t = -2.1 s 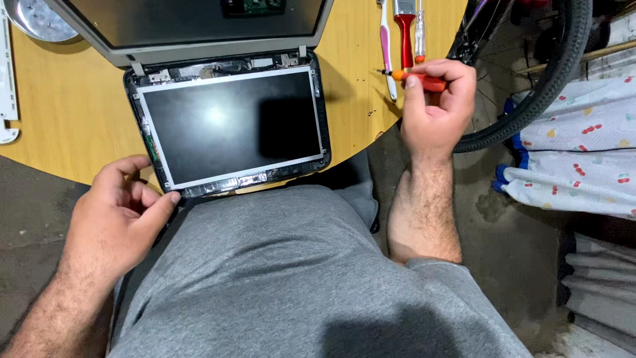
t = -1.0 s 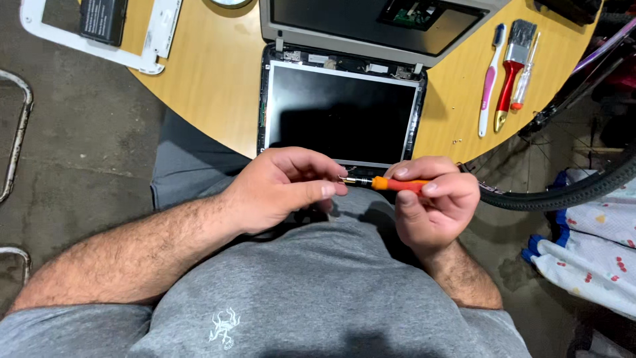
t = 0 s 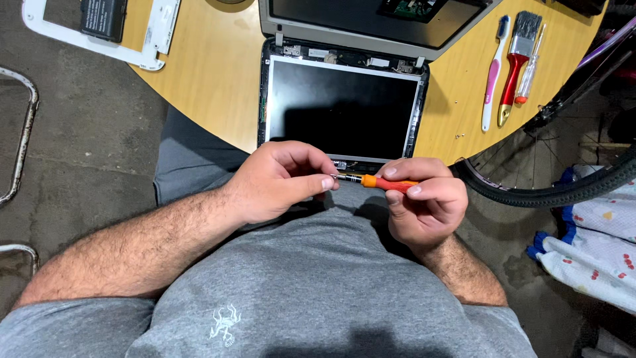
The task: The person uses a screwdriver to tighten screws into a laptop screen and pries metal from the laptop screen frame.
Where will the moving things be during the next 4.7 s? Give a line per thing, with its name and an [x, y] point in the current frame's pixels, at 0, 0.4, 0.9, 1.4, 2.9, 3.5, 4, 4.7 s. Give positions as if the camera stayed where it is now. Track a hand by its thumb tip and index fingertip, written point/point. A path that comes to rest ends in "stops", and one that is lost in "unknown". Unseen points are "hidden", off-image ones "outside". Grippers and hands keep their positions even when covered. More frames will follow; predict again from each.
orange and red screwdriver: [381, 183] [377, 184] [373, 185] [392, 198] [365, 206] [364, 207] [375, 191] [281, 139]
partly disassembled laptop: [345, 83] [345, 83] [345, 83] [345, 83] [345, 83] [345, 83] [345, 83] [326, 76]
tiny metal screw: [332, 176] [333, 176] [330, 177] [336, 191] [332, 194] [330, 194] [330, 179] [242, 143]
left hand: [331, 184]/[335, 173] [331, 183]/[335, 176] [331, 187]/[335, 178] [335, 194]/[336, 192] [328, 190]/[328, 195] [328, 194]/[328, 194] [269, 183]/[256, 144] [264, 158]/[256, 154]
right hand: [392, 195]/[415, 194] [388, 195]/[409, 196] [382, 198]/[403, 201] [402, 208]/[436, 204] [366, 221]/[377, 214] [365, 222]/[377, 217] [375, 203]/[413, 196] [290, 143]/[288, 127]

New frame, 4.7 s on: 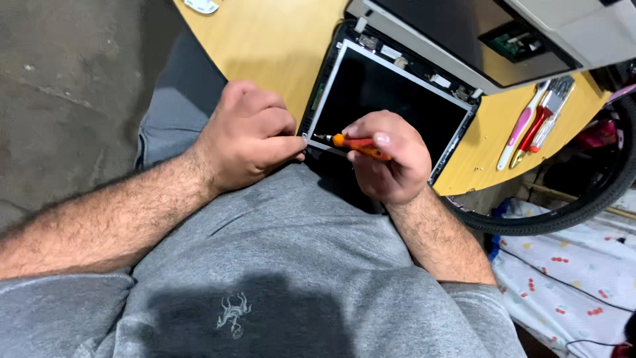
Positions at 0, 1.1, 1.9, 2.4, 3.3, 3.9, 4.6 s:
orange and red screwdriver: [353, 144] [327, 145] [329, 145] [314, 142] [308, 143] [313, 148] [303, 138]
partly disassembled laptop: [405, 85] [386, 80] [388, 81] [388, 81] [390, 80] [390, 82] [396, 80]
left hand: [312, 154]/[302, 145] [283, 128]/[280, 144] [287, 132]/[289, 142] [289, 132]/[282, 142] [297, 141]/[277, 147] [300, 147]/[290, 146] [302, 158]/[293, 138]
right hand: [354, 148]/[375, 138] [330, 153]/[338, 139] [333, 151]/[341, 136] [332, 154]/[326, 137] [307, 164]/[313, 144] [309, 164]/[325, 153] [300, 168]/[309, 131]

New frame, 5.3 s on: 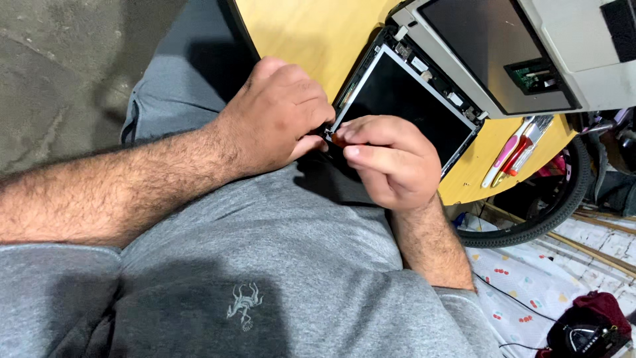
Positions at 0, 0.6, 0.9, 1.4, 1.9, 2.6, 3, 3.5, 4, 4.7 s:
orange and red screwdriver: [340, 140] [343, 147] [343, 147] [354, 145] [350, 141] [360, 145] [369, 145] [473, 166] [479, 178] [542, 176]
partly disassembled laptop: [423, 92] [424, 91] [422, 92] [419, 92] [423, 90] [422, 94] [425, 95] [431, 97] [453, 97] [461, 82]
left hand: [322, 144]/[322, 120] [322, 134]/[315, 128] [324, 141]/[314, 128] [324, 147]/[309, 129] [323, 132]/[311, 130] [326, 149]/[315, 131] [331, 149]/[320, 129] [321, 161]/[328, 111] [365, 160]/[355, 128] [383, 136]/[382, 129]
right hand: [354, 154]/[348, 152] [354, 163]/[342, 163] [361, 167]/[353, 156] [340, 161]/[370, 152] [359, 153]/[362, 144] [343, 156]/[380, 152] [364, 152]/[391, 150] [484, 180]/[513, 177] [500, 185]/[513, 179] [565, 193]/[608, 181]

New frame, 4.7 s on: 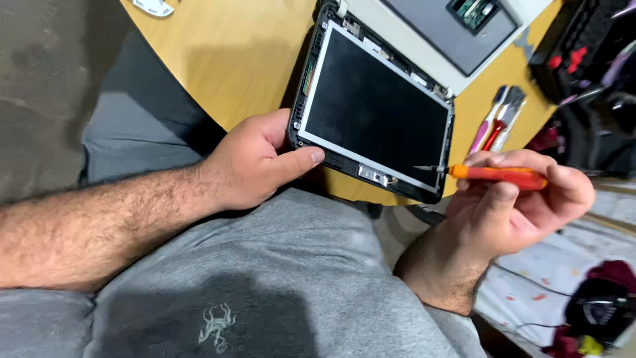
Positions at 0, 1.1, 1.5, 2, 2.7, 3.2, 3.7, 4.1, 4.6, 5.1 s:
orange and red screwdriver: [487, 174] [338, 94] [337, 92] [335, 93] [336, 92] [324, 94] [327, 90] [318, 93] [321, 97] [435, 151]
partly disassembled laptop: [390, 85] [376, 67] [376, 66] [376, 65] [376, 65] [377, 64] [374, 61] [374, 61] [373, 60] [381, 60]
tiny metal screw: [296, 125] [294, 115] [293, 115] [291, 114] [294, 114] [291, 114] [293, 112] [290, 113] [291, 114] hidden
left hand: [318, 152]/[320, 143] [335, 156]/[290, 150] [332, 155]/[290, 150] [333, 156]/[289, 152] [332, 154]/[290, 151] [332, 155]/[300, 152] [328, 150]/[296, 149] [328, 153]/[300, 150] [329, 151]/[301, 147] [318, 138]/[291, 145]
right hand: [510, 192]/[554, 173] [358, 101]/[387, 69] [360, 97]/[385, 64] [356, 96]/[383, 66] [343, 99]/[383, 60] [345, 102]/[358, 57] [340, 97]/[366, 46] [326, 98]/[340, 60] [327, 97]/[343, 68] [447, 166]/[500, 146]

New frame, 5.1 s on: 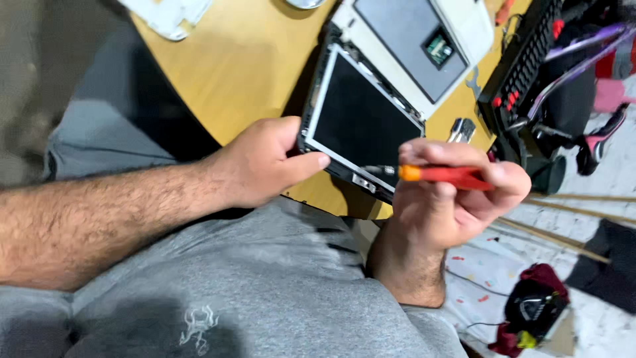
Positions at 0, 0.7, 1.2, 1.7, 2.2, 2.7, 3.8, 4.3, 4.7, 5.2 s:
orange and red screwdriver: [435, 175] [467, 259] [455, 271] [446, 281] [453, 277] [460, 199] [463, 215] [448, 207] [448, 201] [452, 204]
partly disassembled laptop: [376, 92] [409, 100] [416, 102] [416, 102] [416, 102] [410, 103] [356, 104] stops
tiny metal screw: hidden hidden hidden hidden hidden [444, 180] [435, 190] [423, 186] [422, 180] [427, 182]
left hand: [324, 158]/[299, 164] [357, 134]/[359, 125] [400, 196]/[394, 178] [416, 268]/[406, 259] [393, 261]/[385, 252] [406, 213]/[418, 191] [404, 196]/[408, 187] [421, 189]/[430, 183] [424, 188]/[432, 182] [422, 181]/[423, 181]
right hand: [445, 188]/[486, 174] [473, 270]/[497, 269] [460, 282]/[479, 291] [448, 292]/[466, 301] [454, 287]/[472, 294] [460, 197]/[472, 199] [466, 219]/[481, 224] [455, 214]/[471, 219] [453, 207]/[467, 212] [457, 210]/[468, 215]

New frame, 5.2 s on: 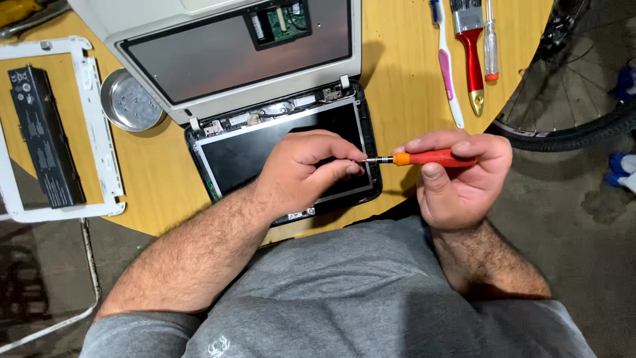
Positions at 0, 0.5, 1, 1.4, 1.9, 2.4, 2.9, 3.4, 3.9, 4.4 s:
orange and red screwdriver: [421, 158] [407, 177] [407, 182] [405, 183] [395, 183] [424, 113] [390, 97] [382, 99] stops
tiny metal screw: [362, 161] [360, 167] [365, 171] [365, 171] [362, 168] [373, 105] [345, 99] stops
left hand: [357, 163]/[363, 159] [360, 166]/[365, 162] [361, 168]/[361, 167] [361, 169]/[361, 169] [361, 168]/[366, 164] [349, 174]/[342, 136] [343, 154]/[345, 120] [334, 149]/[342, 120] stops
right hand: [429, 165]/[463, 154] [408, 186]/[435, 184] [409, 196]/[429, 196] [406, 198]/[421, 197] [392, 197]/[407, 196] [419, 122]/[447, 101] [393, 102]/[408, 82] [385, 105]/[400, 86] [384, 104]/[397, 87] [385, 105]/[397, 90]

